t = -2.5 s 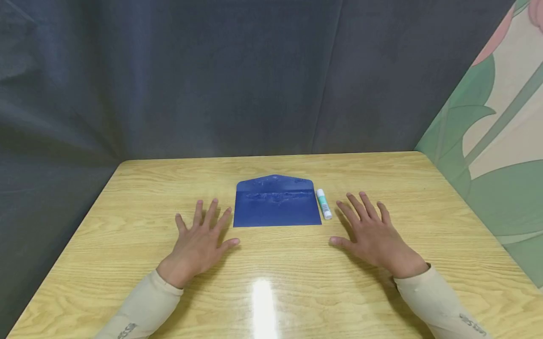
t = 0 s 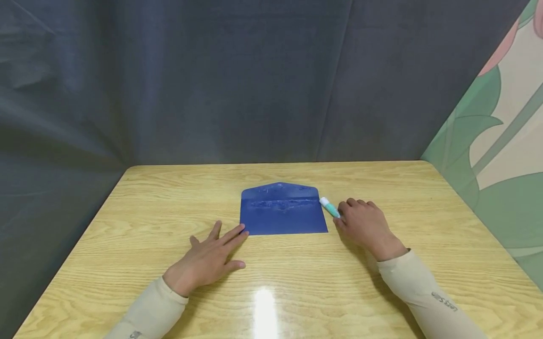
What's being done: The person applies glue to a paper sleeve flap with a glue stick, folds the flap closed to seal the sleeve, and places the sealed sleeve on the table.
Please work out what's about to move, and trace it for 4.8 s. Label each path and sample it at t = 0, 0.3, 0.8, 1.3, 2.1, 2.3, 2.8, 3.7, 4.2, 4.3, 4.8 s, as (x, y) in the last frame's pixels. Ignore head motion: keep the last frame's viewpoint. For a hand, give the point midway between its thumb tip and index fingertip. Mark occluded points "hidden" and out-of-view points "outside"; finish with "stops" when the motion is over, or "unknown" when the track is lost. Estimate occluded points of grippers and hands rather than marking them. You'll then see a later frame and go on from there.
teal and white glue stick: (333, 211) (337, 211) (332, 211) (320, 222) (296, 245) (293, 249) stops
white glue stick cap: (324, 202) (325, 204) (318, 207) (306, 219) (280, 246) (276, 250) (274, 250) (277, 252) stops
right hand: (346, 217) (350, 216) (344, 215) (332, 224) (307, 247) (303, 250) (299, 253) (293, 254) stops

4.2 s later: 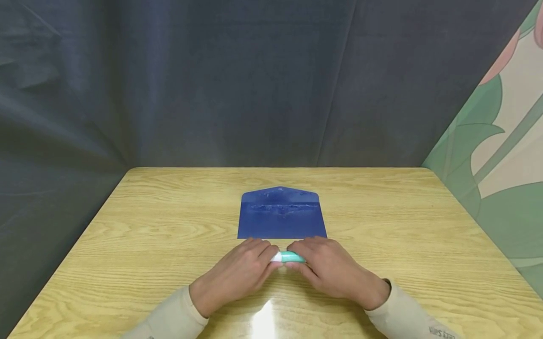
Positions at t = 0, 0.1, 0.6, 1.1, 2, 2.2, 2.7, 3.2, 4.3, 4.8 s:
white glue stick cap: (277, 257) (277, 255) (278, 255) (278, 254) (278, 255) (277, 257) (278, 257) (278, 258) (276, 254) (270, 243)
left hand: (285, 261) (285, 260) (286, 258) (286, 257) (286, 257) (286, 258) (286, 259) (287, 258) (285, 254) (281, 243)
right hand: (293, 262) (293, 262) (294, 263) (295, 263) (295, 263) (295, 264) (296, 264) (296, 265) (297, 262) (302, 256)

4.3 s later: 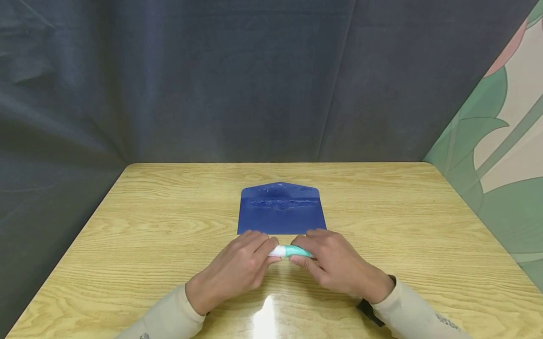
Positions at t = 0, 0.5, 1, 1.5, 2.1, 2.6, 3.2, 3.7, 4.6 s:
teal and white glue stick: (296, 250) (300, 246) (304, 237) (292, 258) (301, 249) (305, 245) stops
white glue stick cap: (276, 250) (271, 240) (270, 234) (263, 231) (228, 213) (214, 205) (217, 207) (219, 209) (222, 210)
left hand: (285, 251) (281, 240) (279, 237) (274, 232) (238, 216) (221, 207) (216, 210) (216, 212) (223, 213)
right hand: (297, 258) (303, 253) (311, 239) (300, 254) (305, 252) (309, 250) stops

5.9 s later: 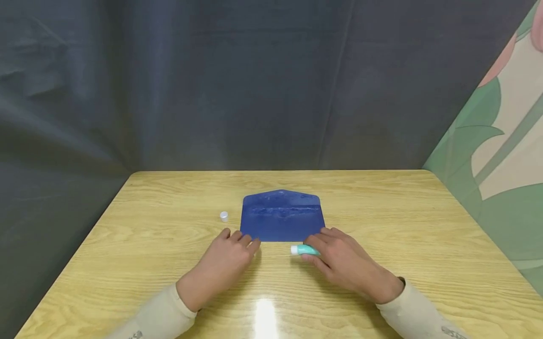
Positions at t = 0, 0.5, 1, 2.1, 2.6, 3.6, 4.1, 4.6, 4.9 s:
teal and white glue stick: (306, 250) (303, 253) (291, 266) (283, 251) (282, 249) (284, 250) (285, 251) stops
left hand: (258, 249) (274, 261) (289, 265) (283, 255) (282, 251) (280, 258) stops
right hand: (309, 255) (306, 258) (295, 270) (303, 252) (304, 251) (305, 250) (305, 251) stops

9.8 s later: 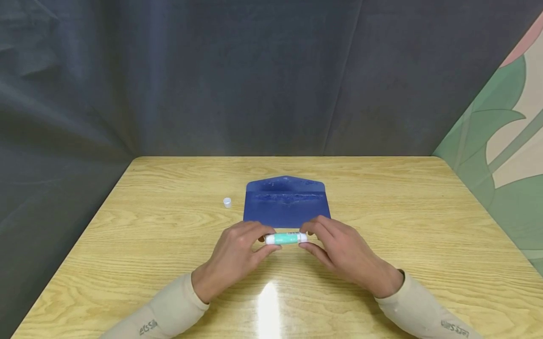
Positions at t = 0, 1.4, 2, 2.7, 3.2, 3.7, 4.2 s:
teal and white glue stick: (286, 238) (288, 241) (288, 244) (295, 260) (299, 270) (300, 270) (306, 256)
left hand: (283, 244) (285, 246) (286, 249) (296, 265) (301, 272) (299, 269) (272, 242)
right hand: (307, 239) (311, 241) (309, 248) (304, 266) (302, 275) (304, 273) (311, 259)

